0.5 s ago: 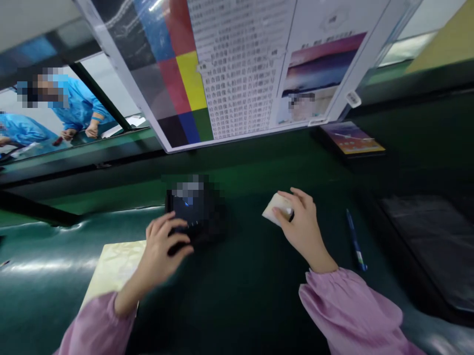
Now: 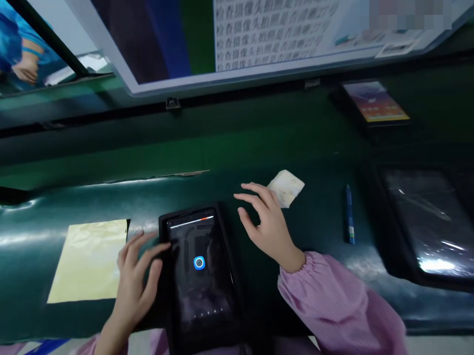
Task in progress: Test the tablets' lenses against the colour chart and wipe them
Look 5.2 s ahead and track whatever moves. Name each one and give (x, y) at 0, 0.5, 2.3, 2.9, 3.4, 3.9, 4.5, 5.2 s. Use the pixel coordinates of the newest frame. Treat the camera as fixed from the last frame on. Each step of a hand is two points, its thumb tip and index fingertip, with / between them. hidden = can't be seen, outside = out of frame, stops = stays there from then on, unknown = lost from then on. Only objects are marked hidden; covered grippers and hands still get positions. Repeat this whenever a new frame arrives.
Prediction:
black tablet: (200, 271) (198, 265) (190, 262) (190, 285) (183, 275) hidden hidden hidden
left hand: (155, 259)/(167, 246) (156, 232)/(168, 222) (146, 237)/(158, 239) (146, 239)/(155, 238) (127, 220)/(144, 202) unknown
right hand: (243, 206)/(235, 197) (231, 210)/(224, 198) (215, 229)/(209, 224) (225, 261)/(216, 264) (231, 251)/(209, 252) unknown

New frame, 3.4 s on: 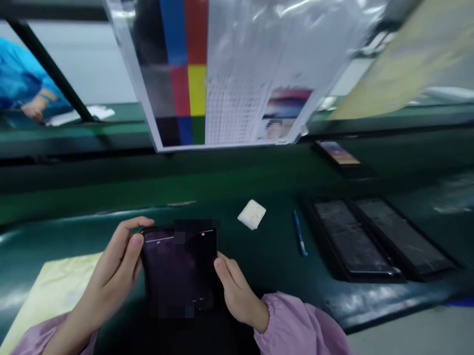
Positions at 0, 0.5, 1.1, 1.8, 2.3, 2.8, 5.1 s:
black tablet: (181, 271) (197, 199) (209, 200) (208, 200) (206, 201) (206, 196) (217, 180)
left hand: (142, 229)/(147, 221) (202, 257)/(125, 188) (195, 252)/(128, 191) (194, 252)/(129, 193) (198, 255)/(124, 190) (202, 259)/(128, 190) (158, 244)/(141, 185)
right hand: (215, 255)/(196, 264) (301, 204)/(254, 201) (231, 223)/(238, 165) (238, 226)/(237, 174) (237, 227)/(241, 173) (236, 229)/(249, 172) (230, 206)/(236, 162)

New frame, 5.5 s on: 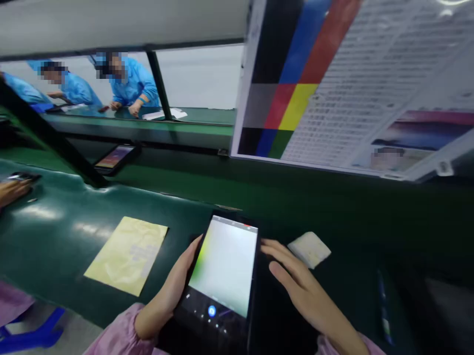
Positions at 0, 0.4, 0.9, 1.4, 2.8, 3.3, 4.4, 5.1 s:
folded white wiping cloth: (310, 249) (303, 251) (298, 246) (287, 244) (268, 238) stops
black tablet: (221, 276) (222, 288) (223, 287) (226, 285) stops
left hand: (193, 239)/(204, 232) (200, 266)/(199, 257) (209, 278)/(202, 252) (214, 291)/(207, 251) (225, 301)/(209, 248) (224, 320)/(205, 244) (218, 330)/(201, 257) (215, 329)/(203, 259)

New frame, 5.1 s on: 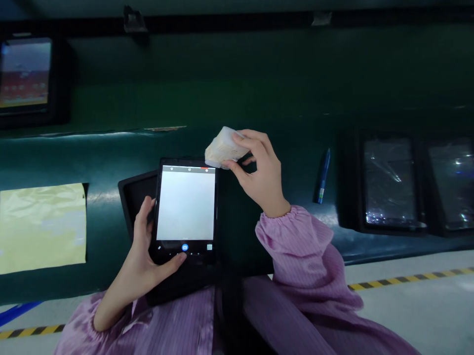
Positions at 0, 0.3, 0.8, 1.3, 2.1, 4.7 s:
folded white wiping cloth: (225, 148) (227, 147) (262, 132) (267, 131) (269, 135) (356, 115)
black tablet: (187, 211) (185, 211) (183, 208) (182, 209) (130, 204) hidden
black tray: (156, 237) (156, 237) (156, 237) (156, 237) (156, 237) (277, 234)
left hand: (183, 249)/(148, 199) (182, 248)/(147, 198) (183, 248)/(150, 198) (184, 248)/(151, 198) (183, 246)/(153, 196) (209, 223)/(199, 200)
right hand: (231, 160)/(231, 140) (230, 160)/(236, 136) (259, 143)/(278, 119) (264, 141)/(282, 118) (267, 140)/(280, 126) (348, 134)/(408, 114)

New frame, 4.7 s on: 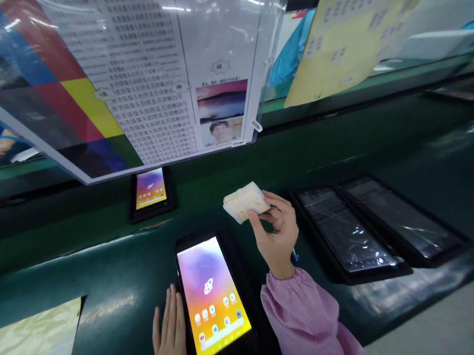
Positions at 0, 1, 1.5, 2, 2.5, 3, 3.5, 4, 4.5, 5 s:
folded white wiping cloth: (246, 202) (227, 224) (225, 226) (237, 223) (241, 216) stops
black tablet: (212, 294) (265, 157) stops
black tray: (215, 298) (206, 175) stops
black tablet: (150, 188) (150, 188) (165, 180) (153, 183) (144, 268) (144, 278) (141, 285) (140, 293) (140, 298) (139, 300)
black tray: (152, 193) (152, 193) (169, 185) (162, 185) (177, 263) (183, 267) (183, 275) (185, 289) stops
left hand: (199, 318)/(180, 287) (173, 215)/(149, 205) (171, 198)/(159, 191) (159, 193)/(163, 193) (116, 311)/(138, 305) (152, 231)/(158, 219) (155, 241)/(158, 228) (155, 241)/(157, 234) stops
right hand: (249, 212)/(263, 200) (237, 219)/(231, 210) (220, 234)/(219, 215) (232, 221)/(224, 211) (204, 251)/(205, 217) (208, 266)/(199, 222) (200, 274)/(196, 227) (201, 280)/(194, 233) stops

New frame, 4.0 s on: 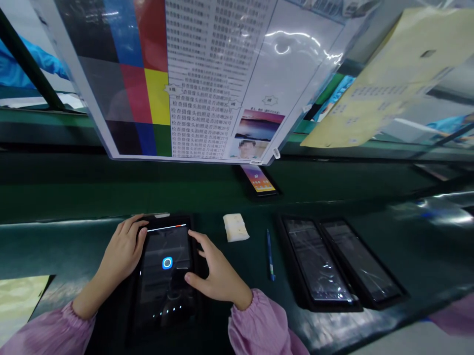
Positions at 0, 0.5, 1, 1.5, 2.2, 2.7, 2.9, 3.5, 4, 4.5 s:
black tablet: (166, 274) (162, 279) (161, 280) (160, 282) (157, 284) (116, 327) (100, 346) hidden (125, 219) (126, 223)
left hand: (146, 230)/(148, 224) (146, 229)/(148, 224) (142, 229)/(147, 224) (138, 229)/(146, 226) (139, 231)/(146, 230) (126, 226)/(141, 232) (124, 233)/(140, 232) (140, 280)/(92, 200) (139, 285)/(107, 206) (137, 287)/(115, 216)
right hand: (186, 278)/(190, 231) (185, 277)/(188, 233) (184, 278)/(188, 234) (185, 276)/(188, 234) (185, 268)/(188, 233) (203, 243)/(183, 237) (195, 265)/(188, 253) (253, 218)/(213, 173) (166, 259)/(214, 176) (171, 257)/(210, 184)

